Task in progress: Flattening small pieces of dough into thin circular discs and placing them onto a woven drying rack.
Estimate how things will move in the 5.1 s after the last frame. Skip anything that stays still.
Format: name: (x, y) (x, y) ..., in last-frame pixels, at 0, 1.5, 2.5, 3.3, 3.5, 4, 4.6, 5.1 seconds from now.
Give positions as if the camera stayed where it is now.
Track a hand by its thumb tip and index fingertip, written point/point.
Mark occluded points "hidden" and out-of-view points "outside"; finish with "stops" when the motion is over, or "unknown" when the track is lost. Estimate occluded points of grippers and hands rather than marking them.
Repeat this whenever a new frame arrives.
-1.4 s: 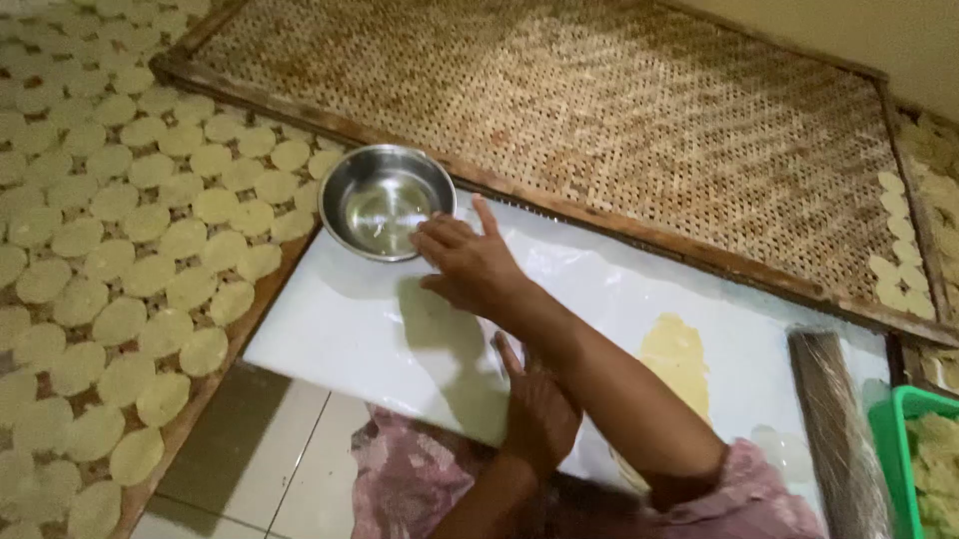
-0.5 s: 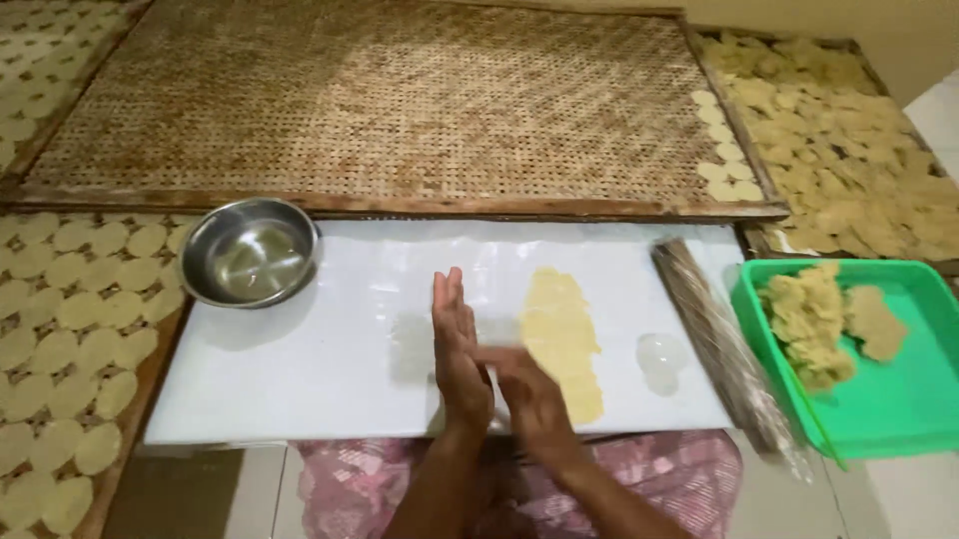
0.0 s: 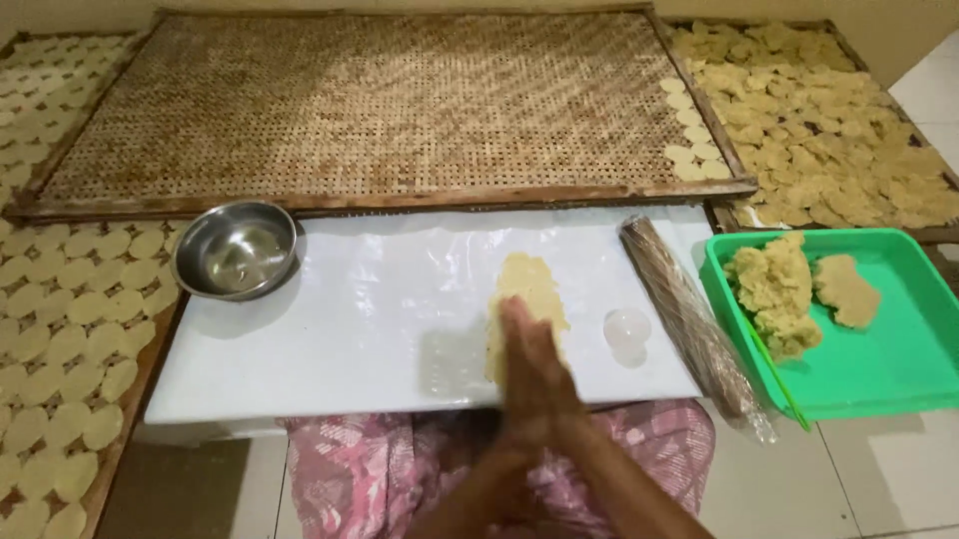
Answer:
small yellow dough scrap: hidden hidden hidden hidden hidden (549, 273) (566, 249) (564, 222)
left hand: (572, 370)/(523, 314) (443, 304)/(437, 280) (447, 310)/(443, 282) (447, 310)/(444, 285) (447, 311)/(445, 286) (448, 312)/(446, 287) (446, 312)/(446, 286) (479, 281)/(480, 255)
right hand: (573, 326)/(518, 304) (538, 259)/(510, 248) (556, 252)/(537, 237) (549, 267)/(540, 259) (552, 269)/(548, 263) (557, 279)/(555, 266) (580, 253)/(568, 239) (586, 253)/(572, 229)

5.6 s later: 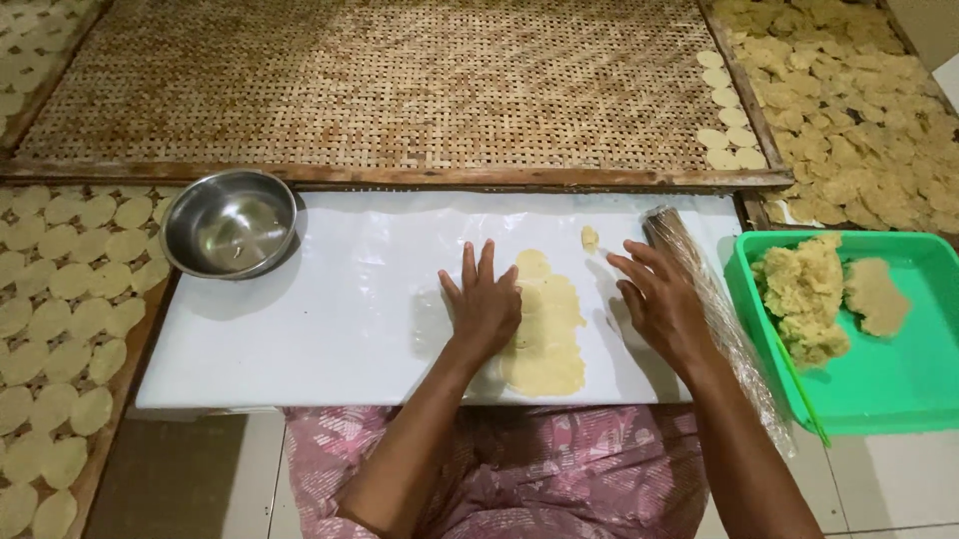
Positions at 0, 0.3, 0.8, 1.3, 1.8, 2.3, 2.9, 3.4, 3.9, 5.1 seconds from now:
small wad of dough trimmings: hidden hidden hidden (507, 281) (488, 290) (489, 291) hidden hidden hidden (463, 321)
left hand: (517, 294)/(510, 271) (515, 288)/(511, 277) (518, 280)/(508, 277) (514, 285)/(505, 283) (471, 293)/(478, 289) (464, 316)/(472, 289) (492, 358)/(492, 350) (500, 370)/(491, 359) (489, 359)/(494, 348) (454, 321)/(464, 300)
right hand: (622, 284)/(610, 256) (627, 299)/(619, 271) (632, 318)/(623, 289) (634, 327)/(629, 297) (635, 325)/(628, 296) (635, 325)/(626, 301) (632, 332)/(624, 306) (626, 335)/(620, 309) (627, 336)/(618, 311) (527, 410)/(519, 382)

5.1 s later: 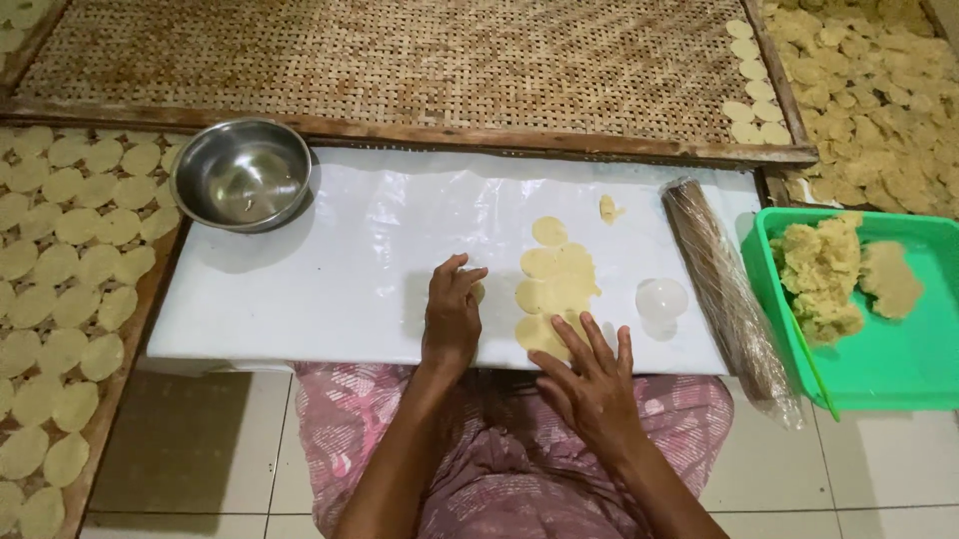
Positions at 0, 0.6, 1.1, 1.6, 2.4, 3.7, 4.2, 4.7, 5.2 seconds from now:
curved yellow dough scrap: hidden hidden (571, 350) (605, 354) hidden (627, 216) stops
right hand: (539, 385)/(533, 357) (540, 390)/(531, 356) (556, 370)/(571, 347) (621, 364)/(631, 356) (650, 209)/(656, 194) (574, 265)/(556, 252) (570, 265)/(544, 245) (590, 269)/(574, 262) (583, 283)/(580, 271)

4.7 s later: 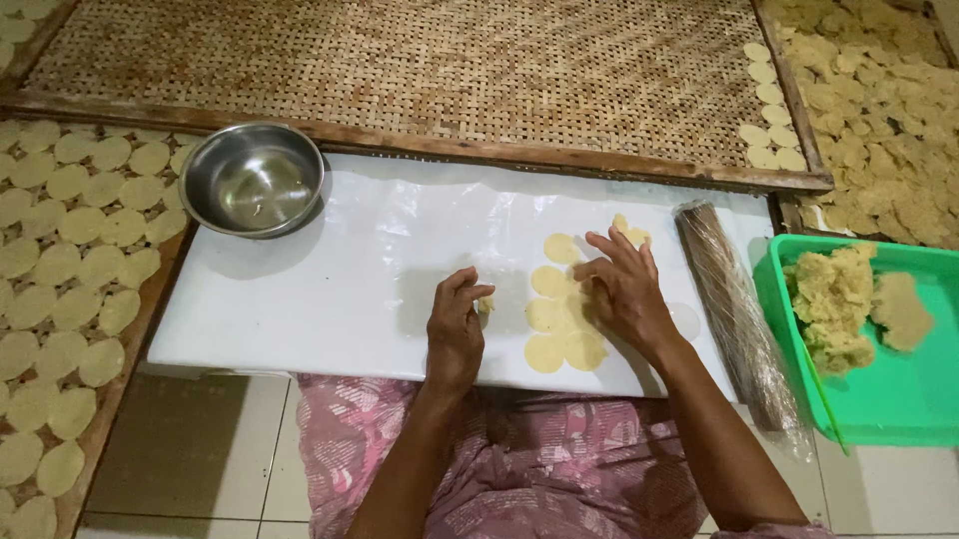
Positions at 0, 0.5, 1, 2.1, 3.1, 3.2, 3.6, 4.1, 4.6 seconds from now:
right hand: (599, 286)/(582, 279) (591, 301)/(589, 288) (580, 320)/(555, 297) (600, 288)/(595, 281) (579, 297)/(588, 292) (582, 295)/(592, 291) (579, 298)/(574, 285) (585, 296)/(581, 286) (572, 302)/(568, 288)

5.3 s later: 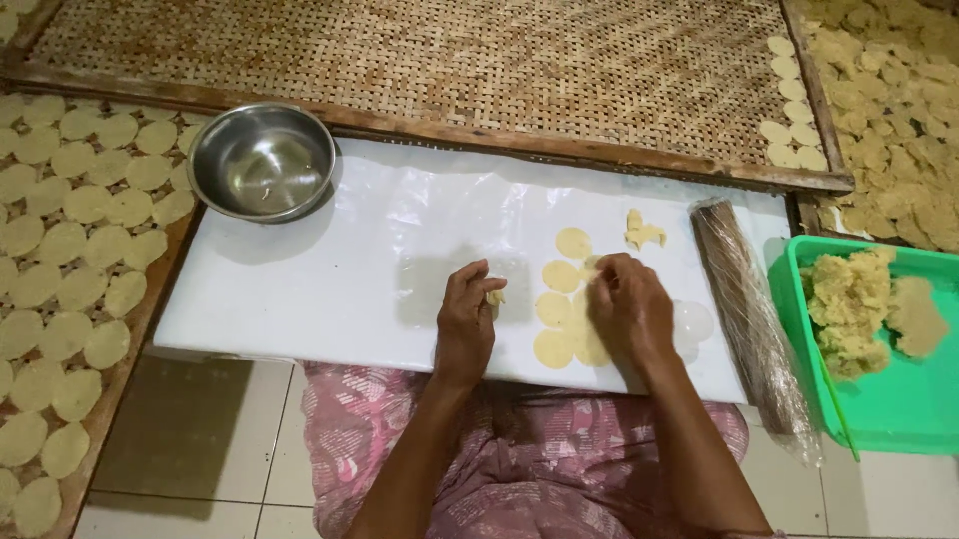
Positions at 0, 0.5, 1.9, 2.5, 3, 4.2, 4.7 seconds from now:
right hand: (597, 281)/(602, 271) (640, 275)/(639, 274) (624, 301)/(623, 280) (615, 307)/(624, 300) (642, 318)/(644, 308) (625, 306)/(612, 299) (589, 338)/(565, 324)

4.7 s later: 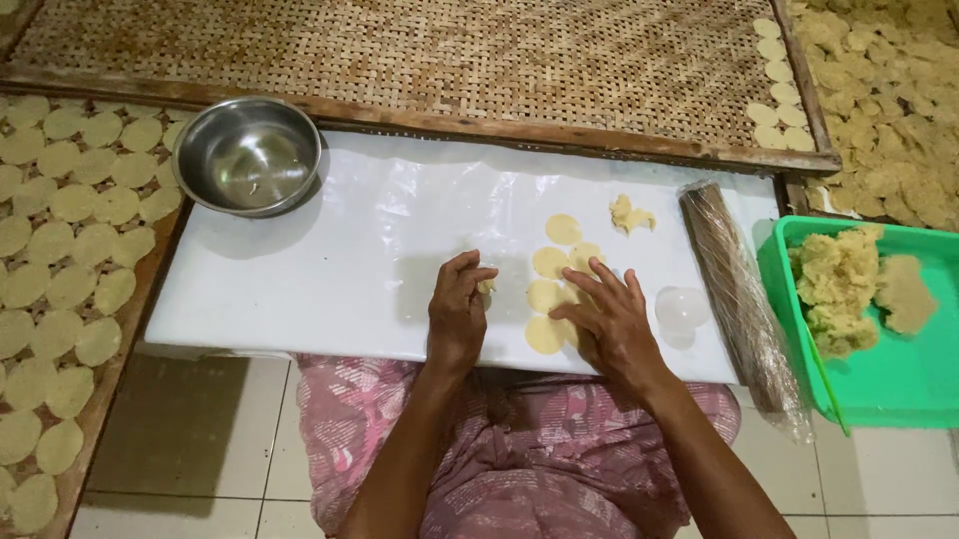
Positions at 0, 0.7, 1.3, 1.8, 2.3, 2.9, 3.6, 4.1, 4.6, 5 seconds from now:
thin sliver of dough: hidden hidden hidden hidden hidden (618, 306) hidden hidden hidden (636, 336)
right hand: (581, 327)/(556, 314) (579, 327)/(554, 318) (583, 320)/(569, 302) (584, 326)/(562, 316) (576, 314)/(581, 297) (643, 308)/(654, 296) (609, 334)/(593, 308) (623, 355)/(620, 339) (623, 356)/(611, 337) (647, 358)/(640, 338)

